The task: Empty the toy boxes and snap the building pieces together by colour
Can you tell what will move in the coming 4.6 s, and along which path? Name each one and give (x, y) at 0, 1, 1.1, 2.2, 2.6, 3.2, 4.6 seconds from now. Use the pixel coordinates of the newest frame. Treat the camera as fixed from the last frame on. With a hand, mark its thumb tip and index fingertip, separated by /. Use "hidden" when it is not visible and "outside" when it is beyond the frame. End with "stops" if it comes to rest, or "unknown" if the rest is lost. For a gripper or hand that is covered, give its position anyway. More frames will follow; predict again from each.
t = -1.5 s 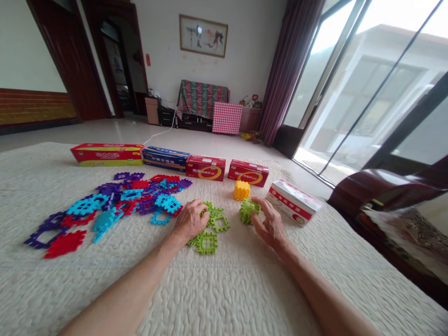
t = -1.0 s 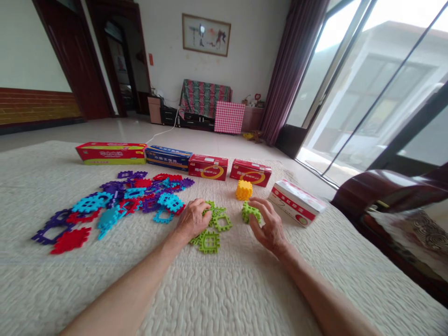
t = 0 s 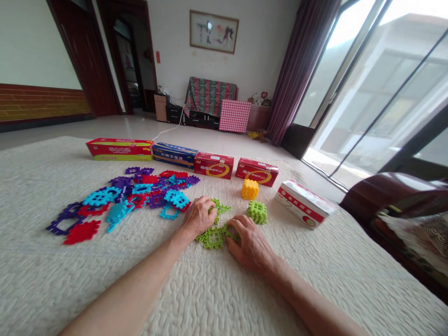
green square frame piece: (232, 232) (240, 222) (251, 214) (258, 206) (258, 206) (258, 206) hidden
green square lattice piece: (215, 239) (215, 239) (215, 239) (215, 239) (220, 229) (226, 229) (260, 205)
right hand: (232, 239)/(226, 227) (242, 234)/(234, 217) (250, 222)/(245, 207) (222, 254)/(215, 236) (230, 229)/(224, 232) (228, 239)/(225, 222) (246, 227)/(236, 218)

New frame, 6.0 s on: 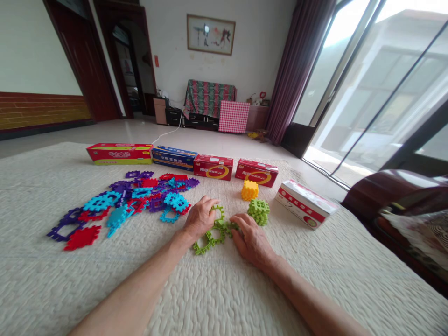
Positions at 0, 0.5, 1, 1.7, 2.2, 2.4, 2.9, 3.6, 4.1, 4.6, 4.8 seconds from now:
green square frame piece: (218, 214) (222, 209) (226, 218) (229, 227) (267, 202) (267, 205) (264, 198) (259, 204) stops
green square frame piece: (216, 235) (216, 235) (216, 235) (216, 235) (216, 235) (216, 235) (216, 235) (216, 235) (204, 230) (218, 232) (220, 236)
left hand: (211, 210)/(220, 202) (221, 206)/(222, 200) (230, 212)/(232, 209) (236, 218)/(236, 225) (230, 235)/(242, 230) (222, 227)/(234, 225) (209, 198)/(211, 204) (204, 197)/(203, 208) (201, 198)/(206, 194) stops
right hand: (235, 229)/(228, 222) (236, 227)/(232, 217) (236, 230)/(235, 217) (232, 234)/(227, 217) (267, 209)/(264, 195) (268, 210)/(262, 199) (265, 204)/(258, 194) (238, 222)/(229, 216) (219, 239)/(208, 234) (227, 218)/(221, 217) (227, 223)/(222, 222)

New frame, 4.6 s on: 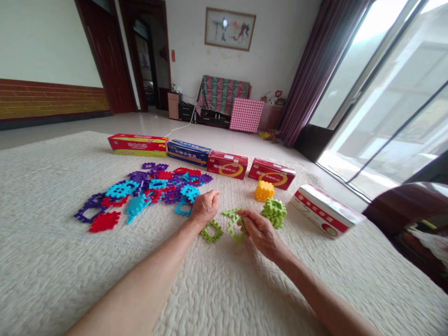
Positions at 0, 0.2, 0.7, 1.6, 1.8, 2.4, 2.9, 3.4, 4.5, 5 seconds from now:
green square frame piece: (237, 231) (237, 235) (237, 234) (277, 203) (277, 203) (277, 203) (277, 203) (277, 203) hidden hidden
green square frame piece: (212, 231) (212, 231) (212, 231) (212, 231) (212, 231) (219, 238) (230, 231) (245, 239) (279, 201) (279, 202)
left hand: (215, 196)/(220, 193) (216, 196)/(221, 194) (216, 197)/(221, 195) (216, 197)/(221, 196) (216, 197)/(221, 195) (219, 200)/(228, 199) (224, 208)/(234, 209) (232, 217)/(237, 208) (230, 214)/(236, 207) (232, 207)/(233, 213)
right hand: (243, 217)/(236, 216) (242, 222)/(237, 221) (240, 246)/(236, 230) (283, 205)/(279, 191) (267, 210)/(259, 203) (235, 249)/(218, 244) (243, 234)/(233, 236) (245, 244)/(240, 225) (280, 204)/(276, 191) (249, 224)/(242, 214)

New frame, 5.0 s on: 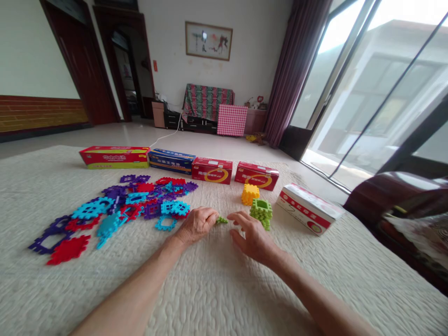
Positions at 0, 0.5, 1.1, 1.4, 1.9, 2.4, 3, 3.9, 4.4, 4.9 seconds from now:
green triangle piece: (221, 220) (221, 224) (221, 234) (219, 226) (222, 228) (225, 233) (254, 232) (252, 231) (252, 227) (268, 227)
left hand: (217, 215)/(219, 220) (220, 216)/(222, 222) (220, 218)/(223, 221) (214, 219)/(222, 204) (215, 230)/(221, 226) (221, 232)/(224, 235) (224, 234)/(225, 232) (222, 228)/(227, 228) stops
right hand: (235, 232)/(226, 221) (231, 227)/(227, 227) (228, 234)/(224, 233) (231, 229)/(223, 220) (230, 234)/(223, 230) (228, 233)/(223, 231) (262, 237)/(255, 229) (260, 235)/(255, 230) (267, 231)/(261, 229) (274, 226)/(270, 222)

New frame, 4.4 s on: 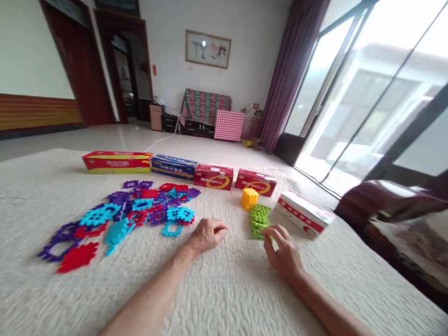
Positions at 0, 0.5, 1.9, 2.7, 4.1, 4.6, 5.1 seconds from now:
green triangle piece: (258, 233) (270, 259) stops
left hand: (226, 231)/(231, 234) (225, 231)/(229, 235) (254, 214)/(255, 216) (260, 224)/(257, 226) (253, 221)/(257, 218) (251, 219)/(255, 215) (236, 208)/(240, 204)
right hand: (270, 237)/(264, 235) (275, 232)/(272, 228) (267, 206)/(263, 207) (267, 211)/(263, 211) (267, 209)/(261, 209) (266, 209)/(259, 210) (260, 197)/(256, 197)

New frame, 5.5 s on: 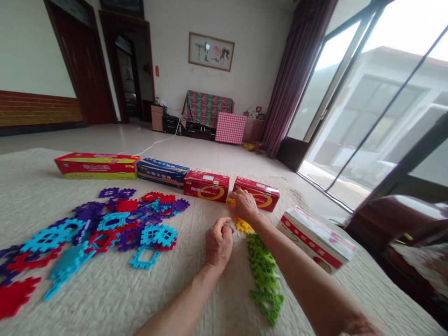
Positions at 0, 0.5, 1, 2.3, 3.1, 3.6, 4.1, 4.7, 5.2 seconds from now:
left hand: (226, 227)/(231, 220) (227, 228)/(233, 221) (230, 230)/(236, 224) (250, 254)/(250, 256) (245, 248)/(257, 228) (250, 248)/(260, 236) (248, 248)/(258, 230) (256, 327)/(262, 296) (268, 310)/(260, 302)
right hand: (231, 203)/(230, 200) (238, 202)/(237, 201) (257, 208)/(252, 203) (277, 234)/(268, 226) (274, 233)/(265, 225) (269, 235)/(261, 230) (269, 235)/(262, 227) (276, 236)/(264, 230) (276, 236)/(264, 231)

